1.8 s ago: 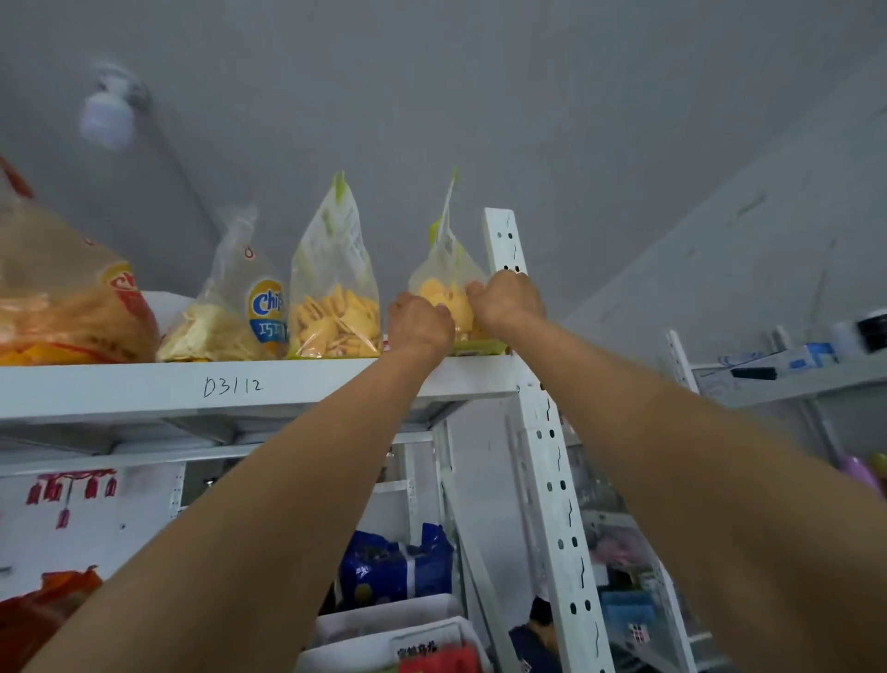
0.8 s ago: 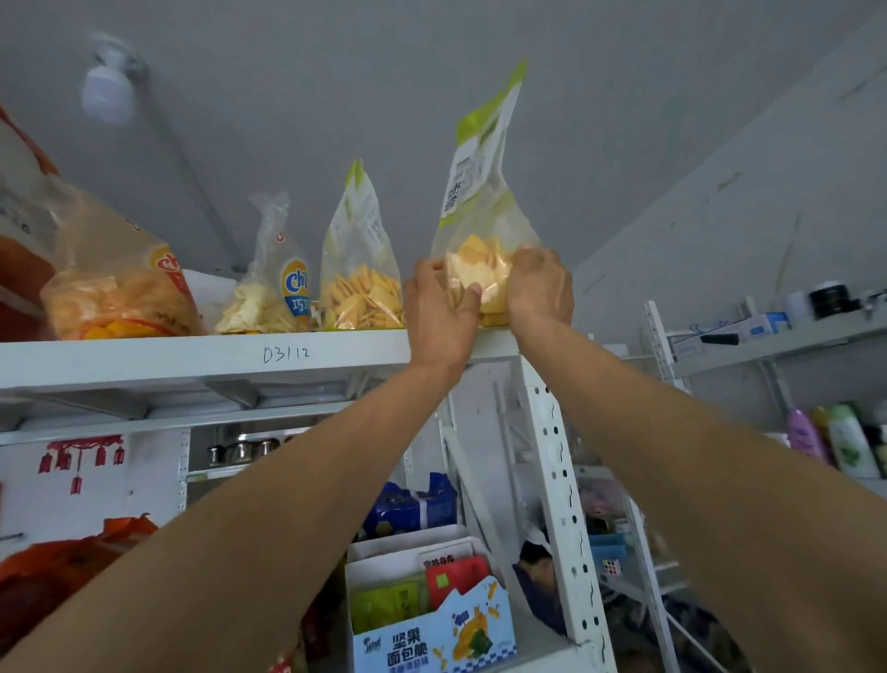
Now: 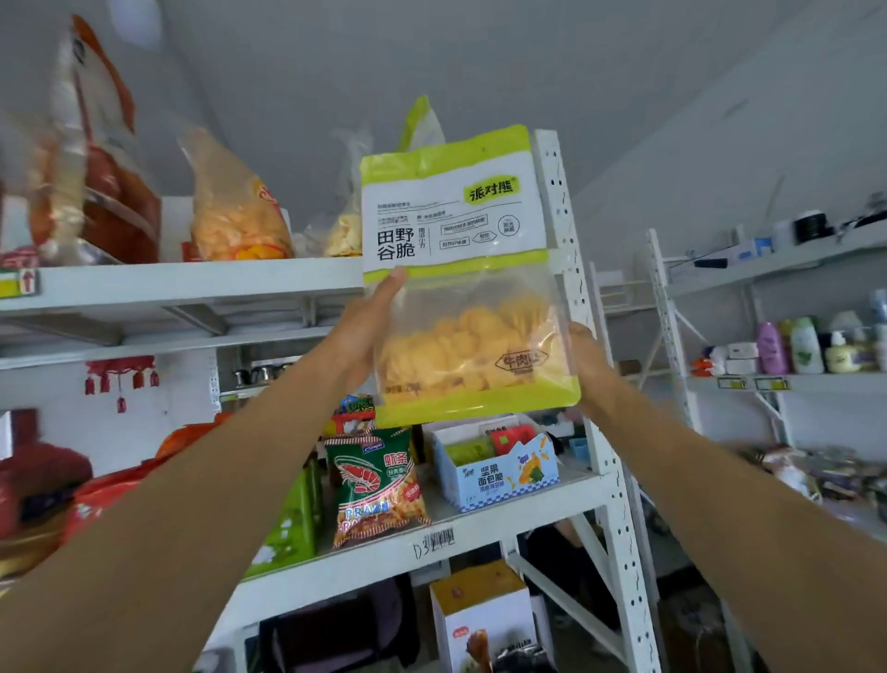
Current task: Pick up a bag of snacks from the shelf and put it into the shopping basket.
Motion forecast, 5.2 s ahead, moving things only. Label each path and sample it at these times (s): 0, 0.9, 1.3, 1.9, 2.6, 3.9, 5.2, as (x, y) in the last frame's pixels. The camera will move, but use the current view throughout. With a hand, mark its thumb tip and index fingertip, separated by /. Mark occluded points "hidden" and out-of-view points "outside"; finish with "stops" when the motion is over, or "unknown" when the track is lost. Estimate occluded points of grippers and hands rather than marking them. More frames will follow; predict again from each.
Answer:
green-and-white bag of yellow crisps: (464, 278) (382, 431) (403, 464) (371, 563) outside hidden hidden
left hand: (412, 263)/(408, 280) (329, 427)/(318, 459) (319, 451)/(336, 424) (289, 521)/(313, 483) (9, 643)/(28, 619) unknown
right hand: (531, 326)/(519, 333) (424, 396)/(419, 382) (441, 426)/(429, 400) (397, 473)/(386, 452) outside/(129, 619) outside unknown

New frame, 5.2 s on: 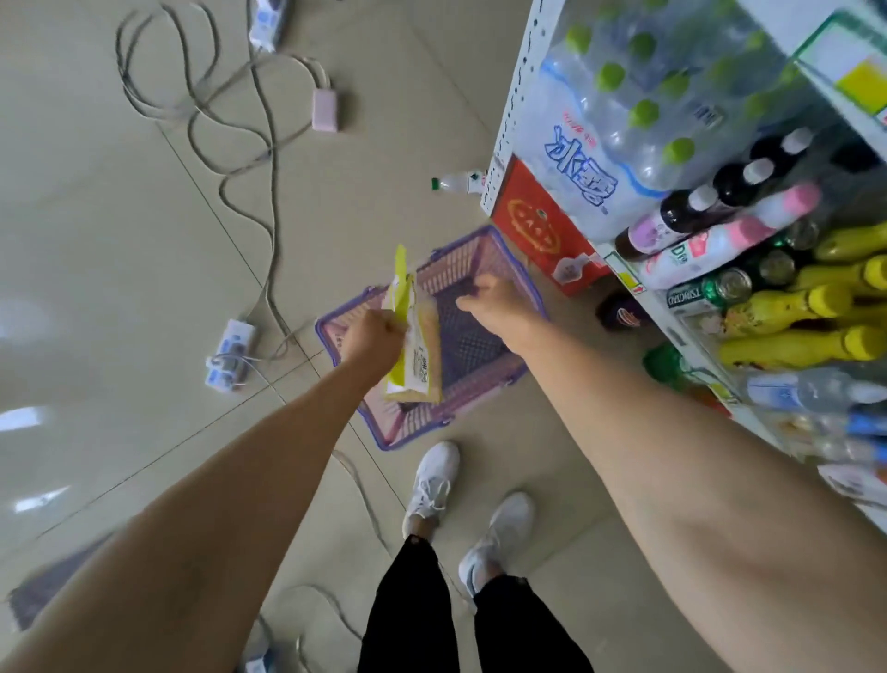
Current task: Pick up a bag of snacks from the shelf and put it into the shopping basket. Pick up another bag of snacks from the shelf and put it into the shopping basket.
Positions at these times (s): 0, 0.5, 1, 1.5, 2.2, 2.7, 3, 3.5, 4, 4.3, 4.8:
green-and-white bag of yellow crisps: (414, 337) (409, 354) (422, 363) (448, 395) hidden hidden hidden hidden hidden hidden hidden
left hand: (395, 332)/(398, 343) (389, 376)/(392, 370) (397, 346)/(400, 356) (506, 273)/(499, 286) unknown
right hand: (457, 302)/(467, 292) (441, 325)/(450, 319) (461, 329)/(467, 326) (579, 294)/(606, 312) unknown

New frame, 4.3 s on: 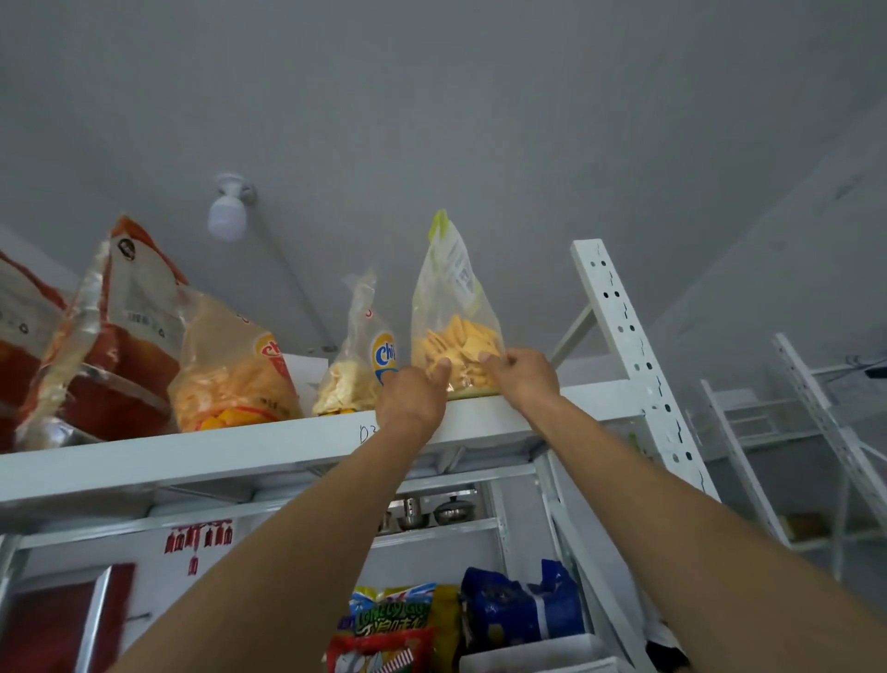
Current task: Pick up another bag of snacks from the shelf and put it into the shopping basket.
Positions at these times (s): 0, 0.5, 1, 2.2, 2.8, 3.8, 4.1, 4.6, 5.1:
green-and-white bag of yellow crisps: (455, 314) (461, 273) (523, 312) (406, 431) (383, 416) (474, 403) (467, 418) (463, 410) (478, 318)
left hand: (440, 356)/(421, 389) (434, 348)/(423, 348) (433, 358)/(406, 320) (348, 517)/(351, 479) (375, 481)/(360, 477) (363, 493)/(356, 477) (383, 534)/(405, 511) (385, 549)/(360, 496) (369, 442)/(382, 411)
right hand: (480, 353)/(489, 372) (497, 307)/(491, 331) (616, 383)/(580, 386) (487, 491)/(486, 484) (480, 473)/(511, 416) (610, 473)/(583, 473) (603, 503)/(561, 529) (564, 501)/(543, 523) (564, 437)/(527, 465)

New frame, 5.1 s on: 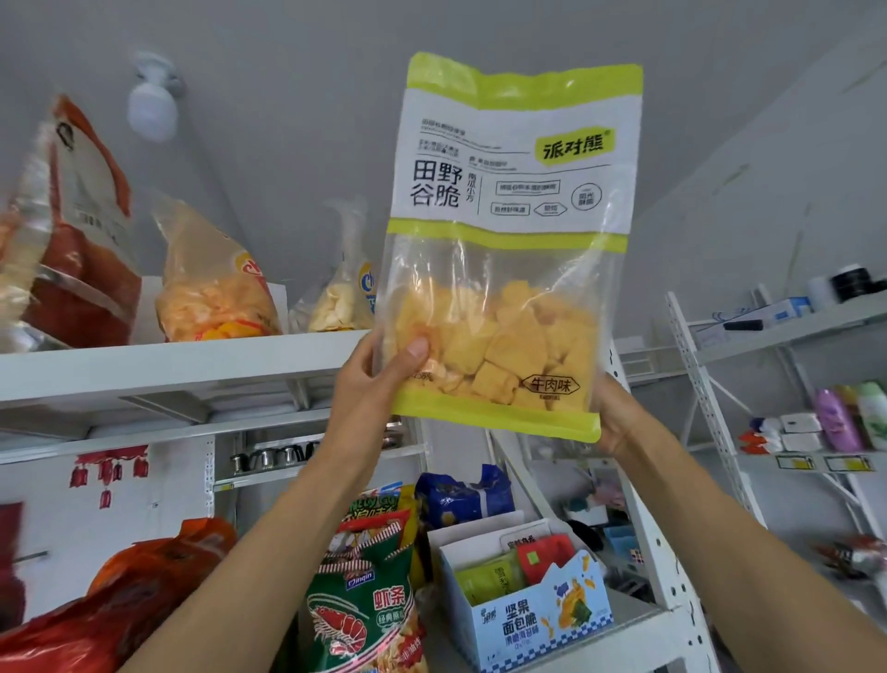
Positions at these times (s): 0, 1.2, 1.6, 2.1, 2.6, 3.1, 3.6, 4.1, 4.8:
green-and-white bag of yellow crisps: (510, 250) (437, 254) stops
clear bag of potato chips with blue label: (342, 284) (342, 284) (342, 284) (349, 266) (344, 246) (326, 262) (268, 389) (214, 447) (62, 490)
left hand: (429, 341)/(414, 324) (420, 305)/(407, 310) (388, 290)/(381, 271) (350, 306)/(328, 312) (339, 278)/(322, 270) (319, 346)/(300, 313) (236, 420)/(218, 410) (194, 475)/(165, 454) (108, 521)/(164, 480)
right hand: (549, 351)/(527, 368) (471, 296)/(476, 295) (466, 284)/(475, 269) (353, 280)/(356, 311) (335, 247)/(351, 269) (409, 305)/(405, 298) (409, 416)/(393, 413) (359, 447)/(355, 429) (114, 618)/(120, 520)

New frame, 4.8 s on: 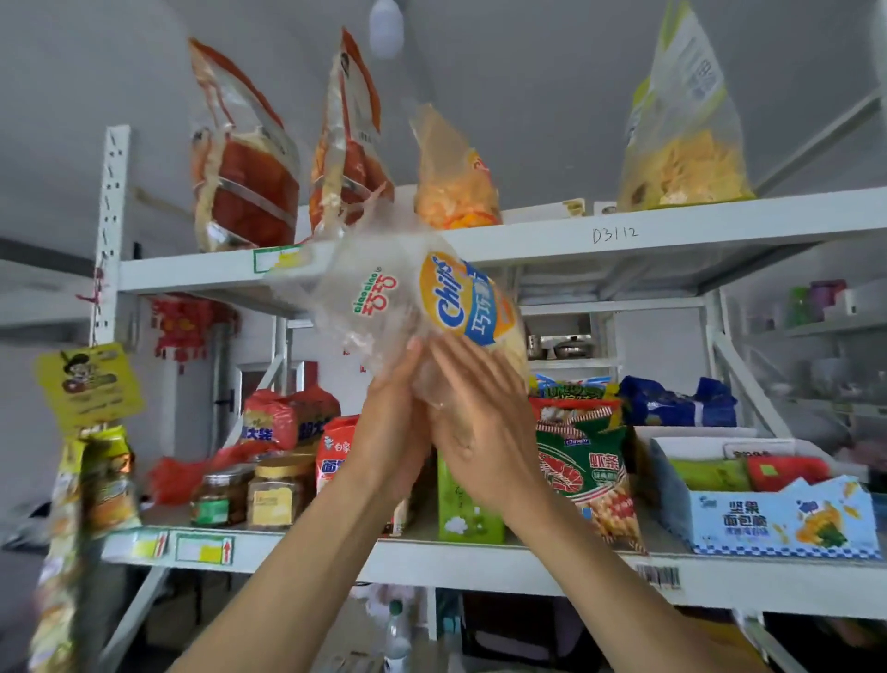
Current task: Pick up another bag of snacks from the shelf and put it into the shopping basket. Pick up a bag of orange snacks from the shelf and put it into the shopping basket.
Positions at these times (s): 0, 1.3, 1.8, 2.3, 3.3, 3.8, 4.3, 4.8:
clear bag of potato chips with blue label: (423, 305) outside outside outside outside outside outside hidden
left hand: (426, 343)/(451, 325) outside outside outside unknown
right hand: (433, 404)/(430, 345) outside outside outside outside outside outside outside

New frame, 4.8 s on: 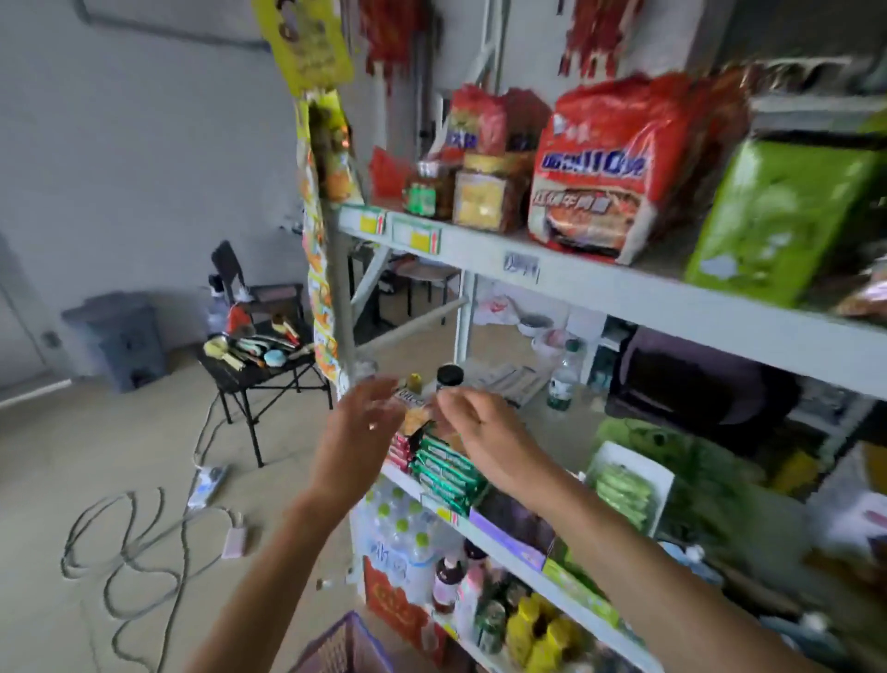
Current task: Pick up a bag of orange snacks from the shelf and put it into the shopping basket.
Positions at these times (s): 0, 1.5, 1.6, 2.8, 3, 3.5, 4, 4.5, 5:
left hand: (398, 407)/(399, 387) outside outside unknown
right hand: (436, 388)/(433, 418) outside outside unknown

